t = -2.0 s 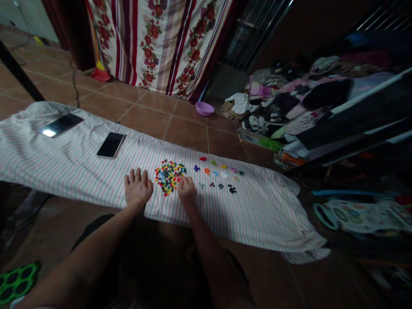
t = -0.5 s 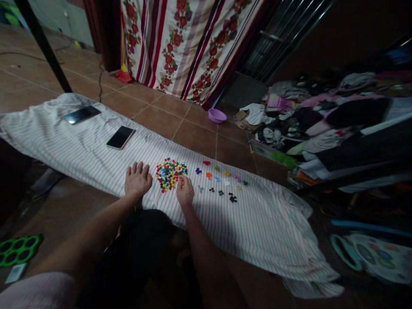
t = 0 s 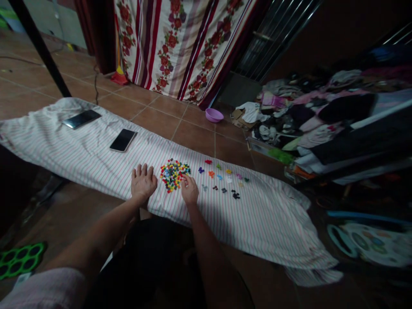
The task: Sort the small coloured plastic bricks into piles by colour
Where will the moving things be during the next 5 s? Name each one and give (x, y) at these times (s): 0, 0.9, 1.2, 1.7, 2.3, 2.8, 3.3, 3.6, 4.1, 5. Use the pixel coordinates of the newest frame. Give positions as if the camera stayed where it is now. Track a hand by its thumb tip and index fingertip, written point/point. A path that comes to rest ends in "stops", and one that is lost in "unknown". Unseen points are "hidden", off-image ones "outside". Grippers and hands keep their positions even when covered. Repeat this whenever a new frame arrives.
small red brick: (182, 179) (184, 177) (193, 172) (212, 164) (213, 163) (212, 162) (212, 162) hidden hidden hidden
right hand: (184, 180)/(181, 176) (185, 181)/(183, 179) (194, 174)/(192, 172) (213, 166)/(211, 165) (215, 164)/(213, 163) (214, 163)/(211, 162) (214, 162)/(211, 162) (211, 164)/(207, 162) (189, 173)/(185, 171) (183, 179)/(181, 179)

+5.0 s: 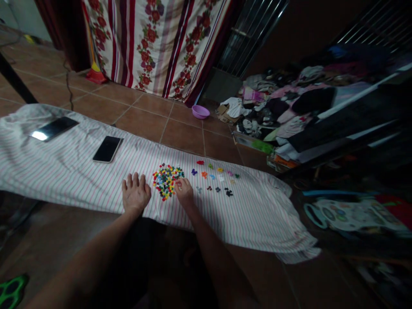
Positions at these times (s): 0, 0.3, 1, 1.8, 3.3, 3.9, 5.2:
small red brick: (175, 181) (177, 182) (179, 180) (203, 167) (202, 163) hidden hidden
right hand: (177, 184)/(175, 185) (180, 185)/(177, 184) (181, 182)/(178, 181) (204, 170)/(202, 168) (206, 164)/(202, 162) (201, 163)/(197, 162) (175, 181)/(171, 178)

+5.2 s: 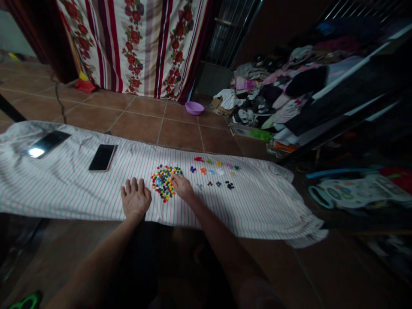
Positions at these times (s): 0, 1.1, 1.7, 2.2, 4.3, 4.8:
small dark green brick: hidden hidden (174, 180) (192, 175) (239, 170) (236, 168)
right hand: (174, 181)/(170, 179) (173, 182)/(171, 181) (176, 181)/(173, 180) (193, 179)/(190, 176) (239, 172)/(238, 168) (237, 170)/(235, 166)

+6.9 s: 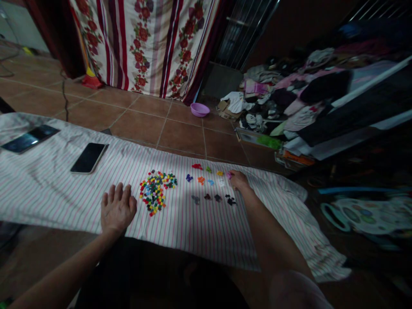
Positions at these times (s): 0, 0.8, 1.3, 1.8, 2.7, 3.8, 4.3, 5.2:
small dark green brick: hidden hidden hidden hidden (171, 184) (174, 185) (214, 184) (241, 181)
right hand: (231, 178)/(227, 175) (232, 177)/(228, 172) (228, 174)/(223, 170) (174, 205)/(168, 205) (172, 188)/(171, 185) (177, 190)/(174, 186) (217, 186)/(214, 183) (244, 184)/(242, 182)

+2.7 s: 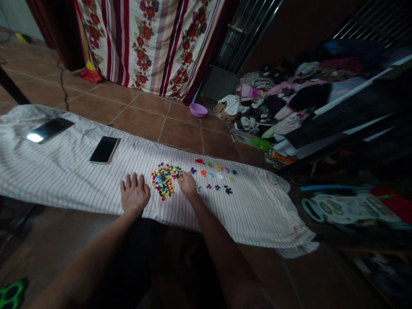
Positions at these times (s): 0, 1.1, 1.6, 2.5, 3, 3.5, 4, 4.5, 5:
small dark green brick: (178, 176) (181, 176) (215, 176) (237, 175) (236, 174) hidden hidden hidden hidden
right hand: (179, 179)/(178, 177) (184, 180)/(181, 177) (218, 178)/(215, 176) (240, 178)/(238, 176) (238, 177)/(236, 176) unknown

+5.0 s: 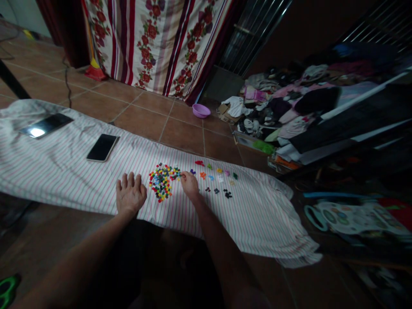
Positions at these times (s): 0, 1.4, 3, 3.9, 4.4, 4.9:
small dark green brick: (180, 175) (186, 177) (238, 178) (237, 178) hidden hidden
right hand: (183, 178)/(179, 176) (188, 180)/(185, 178) (242, 181)/(239, 179) (239, 180)/(237, 177) (225, 169)/(222, 167) (184, 173)/(179, 172)

